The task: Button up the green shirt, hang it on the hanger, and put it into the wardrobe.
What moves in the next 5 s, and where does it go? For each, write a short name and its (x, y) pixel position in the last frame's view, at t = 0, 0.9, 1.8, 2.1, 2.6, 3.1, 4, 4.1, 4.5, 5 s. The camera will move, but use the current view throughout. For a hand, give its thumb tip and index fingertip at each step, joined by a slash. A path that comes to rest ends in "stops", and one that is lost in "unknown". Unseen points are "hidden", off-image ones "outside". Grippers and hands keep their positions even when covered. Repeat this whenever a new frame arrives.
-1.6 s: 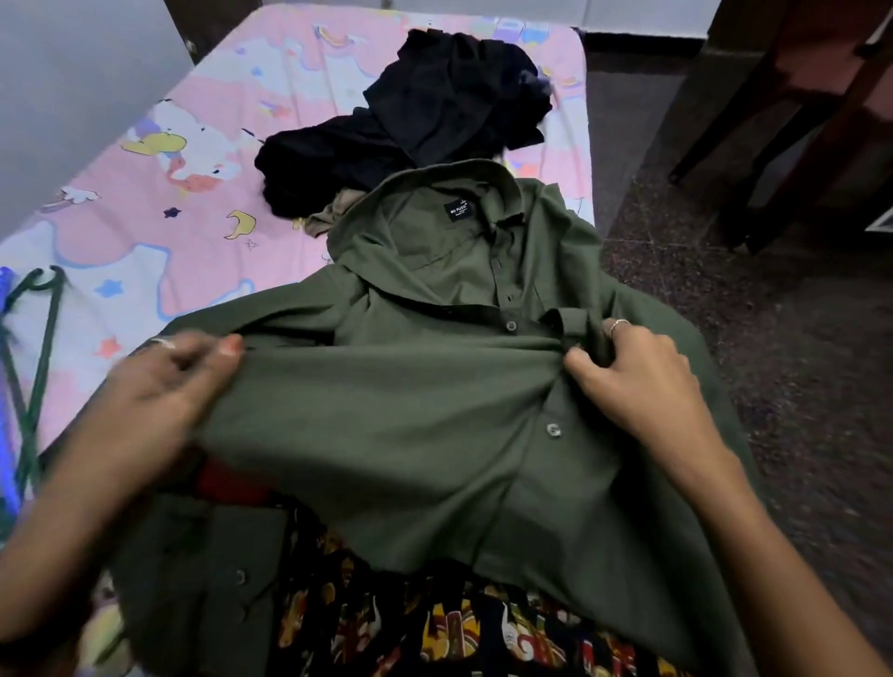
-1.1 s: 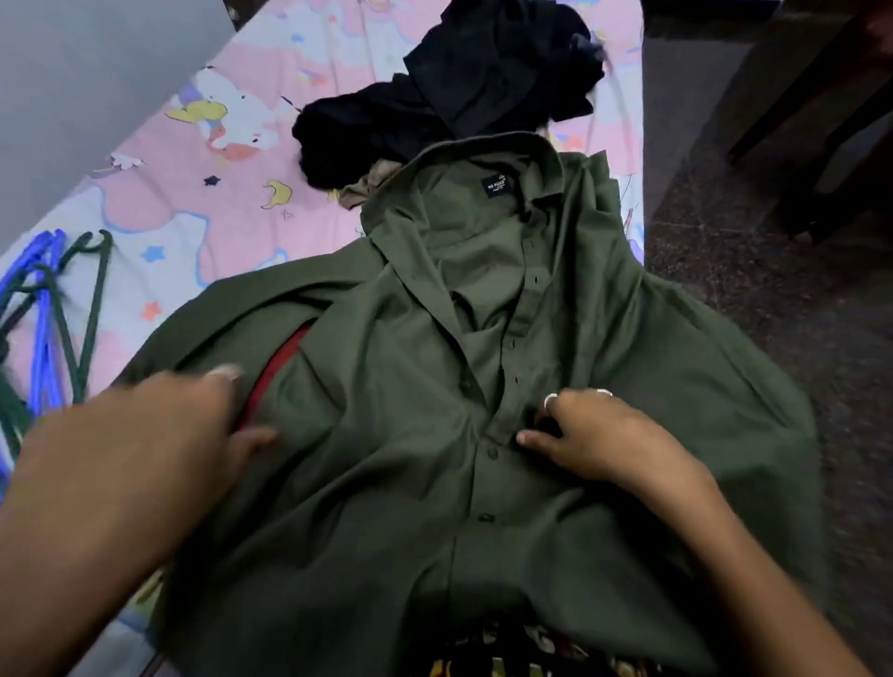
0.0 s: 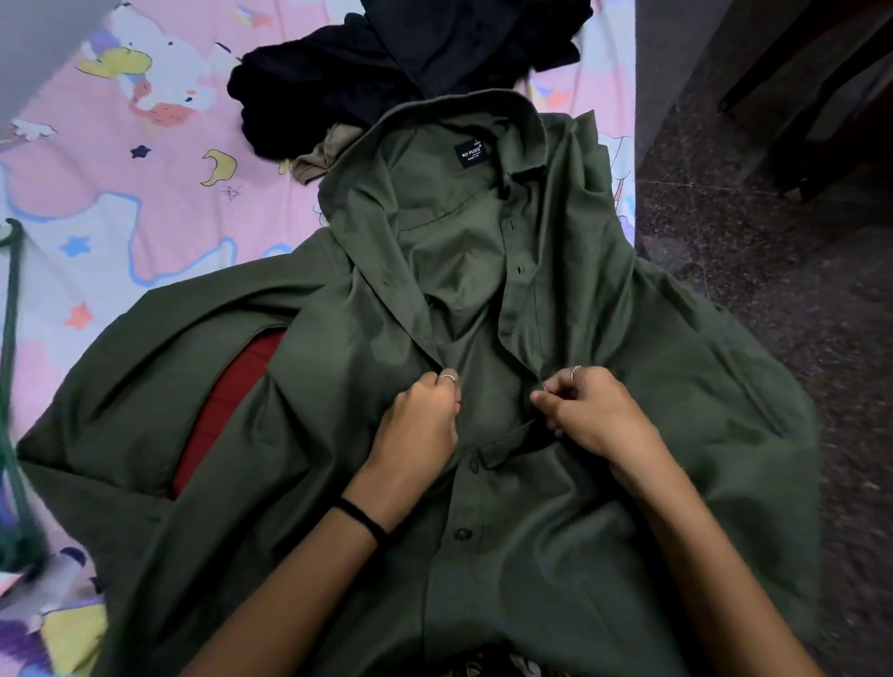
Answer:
olive green button-up shirt: (460, 419) (471, 399) (463, 386) (465, 388) (465, 391) (467, 395) (470, 395) (468, 398) (462, 393) (455, 389)
left hand: (455, 395)/(455, 392) (496, 370)/(500, 376) (472, 366)/(486, 354) (473, 368)/(485, 361) (477, 368)/(482, 355) (481, 359)/(489, 354) (454, 381)/(457, 372) (435, 369)/(447, 367) (425, 333)/(434, 332) (436, 325)/(431, 319)
right hand: (533, 395)/(540, 404) (502, 367)/(508, 367) (486, 367)/(502, 372) (481, 370)/(493, 371) (495, 366)/(486, 375) (479, 371)/(489, 379) (491, 338)/(502, 343) (481, 319)/(488, 320) (440, 335)/(484, 312) (452, 319)/(477, 313)

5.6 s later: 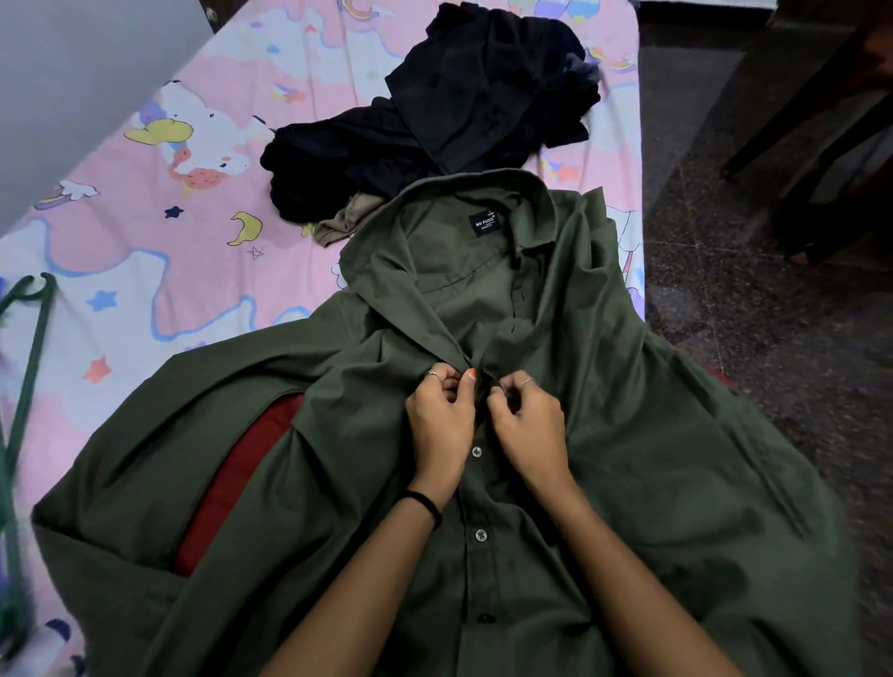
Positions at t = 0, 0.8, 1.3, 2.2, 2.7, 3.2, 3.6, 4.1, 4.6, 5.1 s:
olive green button-up shirt: (474, 454) (484, 457) (478, 445) (476, 447) (477, 449) (472, 449) (472, 461) (473, 474) (475, 458) (482, 451)
left hand: (469, 371)/(466, 387) (492, 364)/(500, 357) (478, 366)/(485, 350) (476, 368)/(477, 360) (471, 368)/(478, 356) (472, 368)/(474, 370) (466, 380)/(477, 385) (483, 401)/(480, 393) (460, 336)/(449, 358) (457, 350)/(453, 356)
right hand: (494, 387)/(497, 398) (529, 377)/(538, 380) (487, 357)/(493, 359) (494, 362)/(482, 361) (480, 365)/(481, 365) (481, 366)/(482, 371) (484, 382)/(480, 384) (484, 338)/(497, 329) (494, 361)/(524, 348) (520, 334)/(540, 345)

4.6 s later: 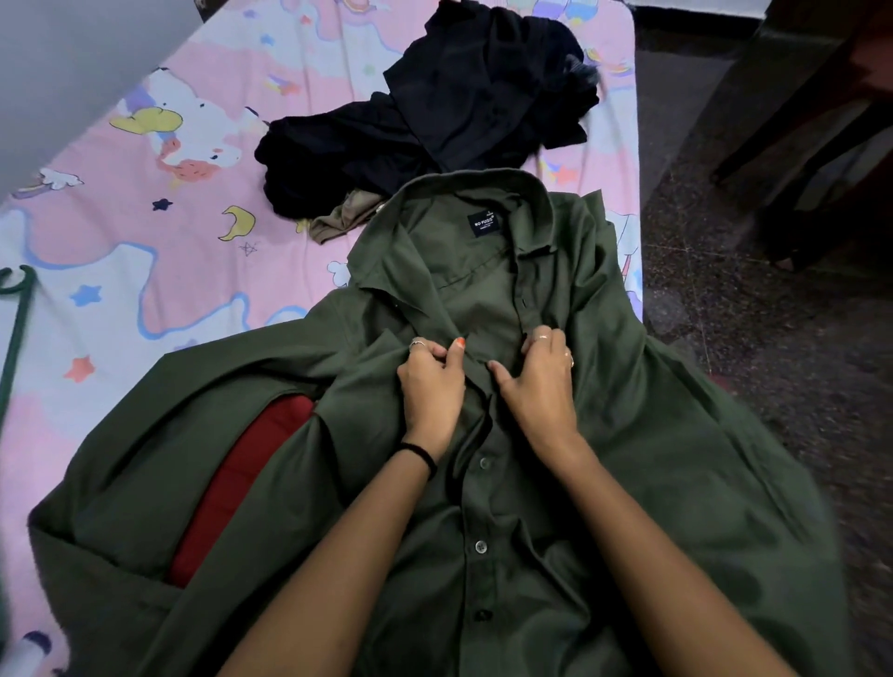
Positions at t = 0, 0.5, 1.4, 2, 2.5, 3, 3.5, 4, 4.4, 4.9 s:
olive green button-up shirt: (474, 461) (481, 453) (485, 444) (481, 441) (481, 446) (479, 451) (480, 450) (479, 446) (478, 435) (449, 421)
left hand: (460, 337)/(449, 359) (456, 351)/(452, 357) (492, 322)/(504, 315) (480, 317)/(490, 309) (480, 313)/(489, 305) (473, 311)/(484, 306) (481, 312)/(479, 311) (485, 329)/(489, 330) (431, 280)/(443, 312) (331, 272)/(340, 301)
right hand: (494, 363)/(524, 350) (520, 336)/(541, 347) (512, 329)/(522, 317) (504, 311)/(512, 312) (499, 310)/(495, 311) (485, 316)/(490, 315) (491, 317)/(492, 320) (509, 314)/(514, 319) (468, 283)/(506, 273) (470, 256)/(490, 260)

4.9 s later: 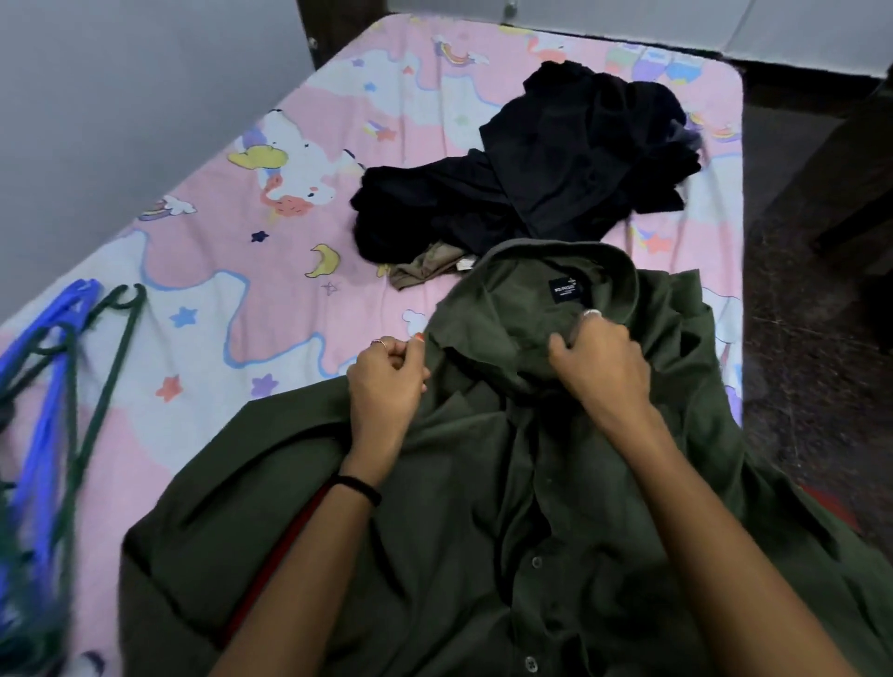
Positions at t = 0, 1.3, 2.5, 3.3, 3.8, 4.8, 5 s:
olive green button-up shirt: (516, 510) (516, 480) (516, 480) (518, 468) (522, 463) (527, 450) (522, 439)
green plastic hanger: (84, 419) (21, 460) (619, 276) (653, 251) (532, 249) (504, 242) (499, 247)
left hand: (415, 333)/(420, 364) (209, 407)/(223, 421) (441, 281)/(456, 301) (450, 222)/(437, 235) (486, 229)/(483, 247) (457, 232)/(466, 250) (447, 233)/(449, 244)
right hand: (558, 333)/(578, 338) (50, 336)/(59, 319) (745, 273)/(786, 257) (707, 214)/(721, 196) (566, 216)/(583, 213) (670, 229)/(679, 248) (676, 230)/(678, 229)

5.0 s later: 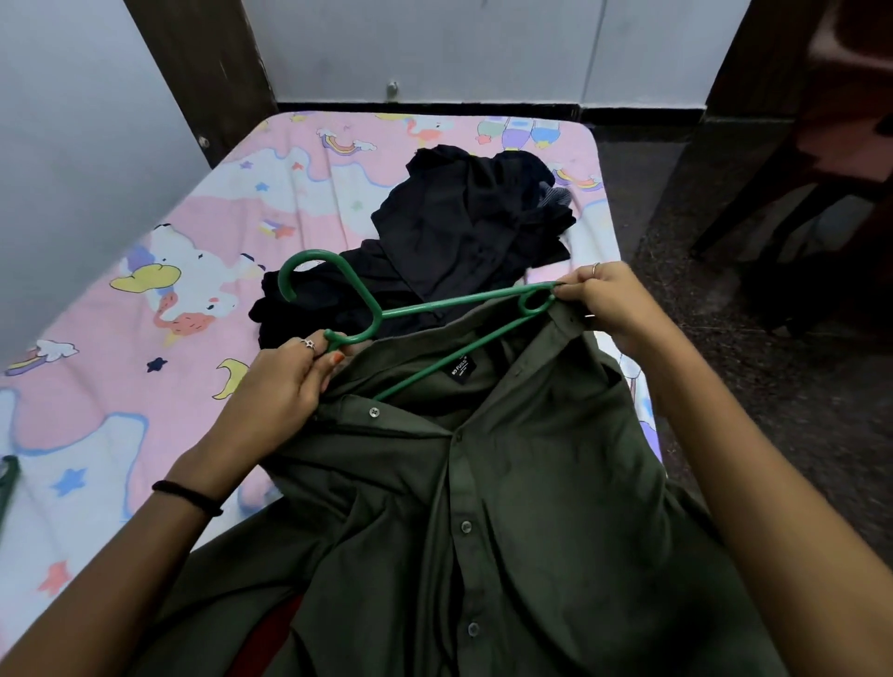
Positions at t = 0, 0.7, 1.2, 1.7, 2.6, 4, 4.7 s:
olive green button-up shirt: (474, 510) (466, 493) (461, 539) (461, 539) (468, 578) (480, 628) (480, 646)
green plastic hanger: (398, 342) (449, 272) (491, 391) stops
left hand: (336, 351)/(344, 354) (414, 239)/(403, 247) (415, 372)/(394, 357) outside outside (455, 417)/(454, 445) (473, 481)/(470, 478)
right hand: (554, 295)/(554, 296) (508, 270)/(519, 258) (499, 445)/(498, 415) outside/(605, 596) (724, 656)/(706, 564) (481, 484)/(502, 462) (509, 481)/(511, 484)

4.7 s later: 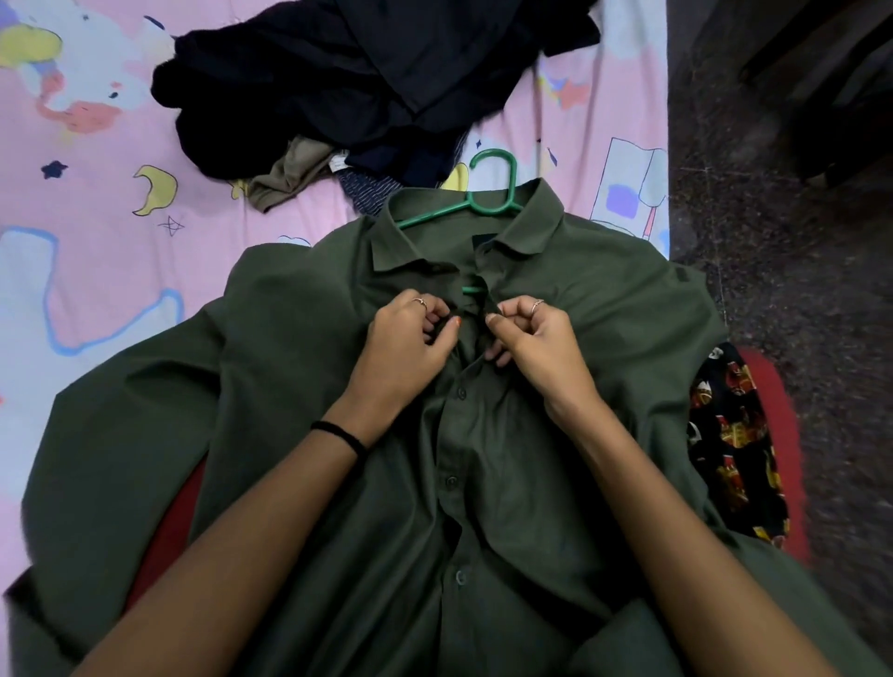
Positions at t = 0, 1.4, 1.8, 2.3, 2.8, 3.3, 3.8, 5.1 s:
olive green button-up shirt: (453, 468) (451, 463) (451, 465) (451, 466) (452, 462) (450, 460) (450, 453) (414, 439)
left hand: (450, 317)/(446, 314) (454, 310)/(459, 296) (459, 308)/(455, 294) (466, 306)/(464, 305) (455, 309)/(454, 300) (463, 304)/(473, 304) (449, 256)/(454, 242) (479, 218)/(482, 218)
right hand: (491, 317)/(492, 320) (467, 309)/(469, 303) (476, 301)/(464, 303) (466, 313)/(468, 317) (473, 312)/(470, 311) (476, 267)/(467, 221) (517, 260)/(508, 252) (507, 221)/(507, 214)

